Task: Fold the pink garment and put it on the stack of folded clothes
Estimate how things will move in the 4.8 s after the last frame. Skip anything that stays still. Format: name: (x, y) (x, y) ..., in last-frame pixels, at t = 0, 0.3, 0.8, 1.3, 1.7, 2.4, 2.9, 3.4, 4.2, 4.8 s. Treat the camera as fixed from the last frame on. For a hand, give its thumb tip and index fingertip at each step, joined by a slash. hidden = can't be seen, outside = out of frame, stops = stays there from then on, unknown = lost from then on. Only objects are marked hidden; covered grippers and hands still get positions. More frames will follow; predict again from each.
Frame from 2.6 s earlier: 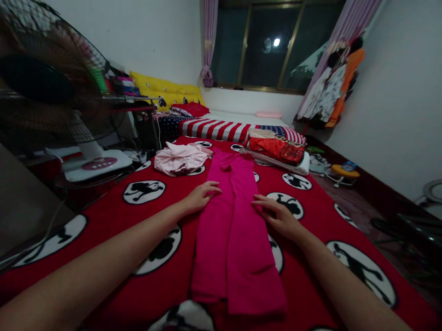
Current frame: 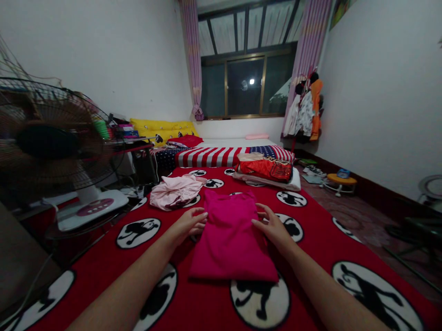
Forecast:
magenta buttoned garment: (231, 234) (232, 235) (229, 227) (229, 225) (229, 225) (229, 225) (229, 225) (231, 226) (233, 230) (231, 230)
left hand: (211, 211)/(206, 210) (217, 209)/(213, 194) (208, 200)/(209, 189) (229, 210)/(225, 199) (220, 206)/(216, 197) (231, 213)/(231, 202) (231, 213)/(230, 203) (232, 215)/(231, 203) (223, 206)/(217, 196) (223, 206)/(217, 196)
right hand: (251, 219)/(255, 205) (251, 222)/(248, 207) (244, 206)/(243, 195) (233, 211)/(239, 199) (242, 212)/(248, 201) unknown

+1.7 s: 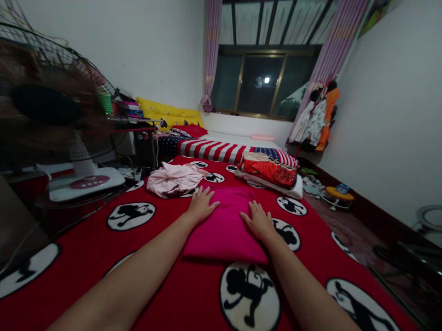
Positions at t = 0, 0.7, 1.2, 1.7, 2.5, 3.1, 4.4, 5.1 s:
magenta buttoned garment: (227, 222) (227, 222) (227, 222) (228, 224) (228, 228) (226, 228) (244, 190) (248, 213)
left hand: (219, 202)/(215, 192) (229, 210)/(230, 200) (229, 211)/(230, 200) (230, 213)/(231, 200) (222, 202)/(216, 191) (221, 202)/(217, 191) (189, 181)/(197, 181) (212, 186)/(211, 194)

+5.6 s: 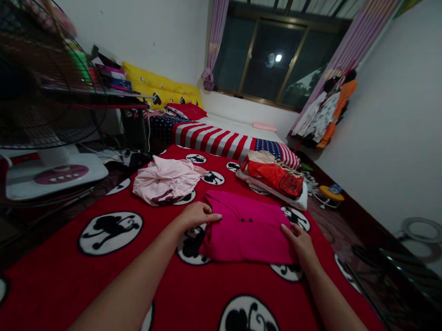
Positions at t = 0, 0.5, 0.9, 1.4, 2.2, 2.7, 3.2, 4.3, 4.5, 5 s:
magenta buttoned garment: (249, 229) (248, 228) (252, 226) (252, 164) (277, 173) stops
pale pink printed shirt: (166, 180) (166, 180) (166, 180) (166, 180) (166, 180) (166, 180) (169, 177) (223, 205) (213, 206) (216, 212)
left hand: (221, 217)/(208, 223) (215, 221)/(209, 221) (210, 200)/(212, 211) (212, 204)/(213, 213) (212, 204)/(212, 213) (200, 196)/(203, 194) (177, 185)/(178, 179) (188, 185)/(189, 179) (190, 172)/(187, 170) (214, 183)/(212, 181)
right hand: (281, 225)/(282, 223) (278, 223)/(281, 224) (281, 206)/(283, 193) (269, 126)/(271, 118) (267, 190)/(271, 184) (226, 221)/(221, 222) (225, 220)/(222, 220) (263, 211)/(264, 207) (268, 206)/(272, 204) (241, 214)/(239, 215)

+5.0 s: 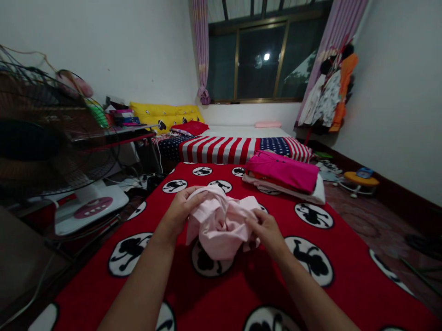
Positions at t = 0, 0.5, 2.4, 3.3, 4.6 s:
pale pink printed shirt: (221, 221) (246, 219) (240, 207) (234, 214) (247, 277)
left hand: (210, 193)/(211, 192) (182, 184)/(178, 184) (163, 182)/(160, 179) (200, 212)/(202, 206) (232, 210)/(239, 214)
right hand: (247, 219)/(246, 220) (328, 194)/(337, 191) (302, 193)/(313, 186) (260, 220)/(253, 209) (234, 253)/(227, 238)

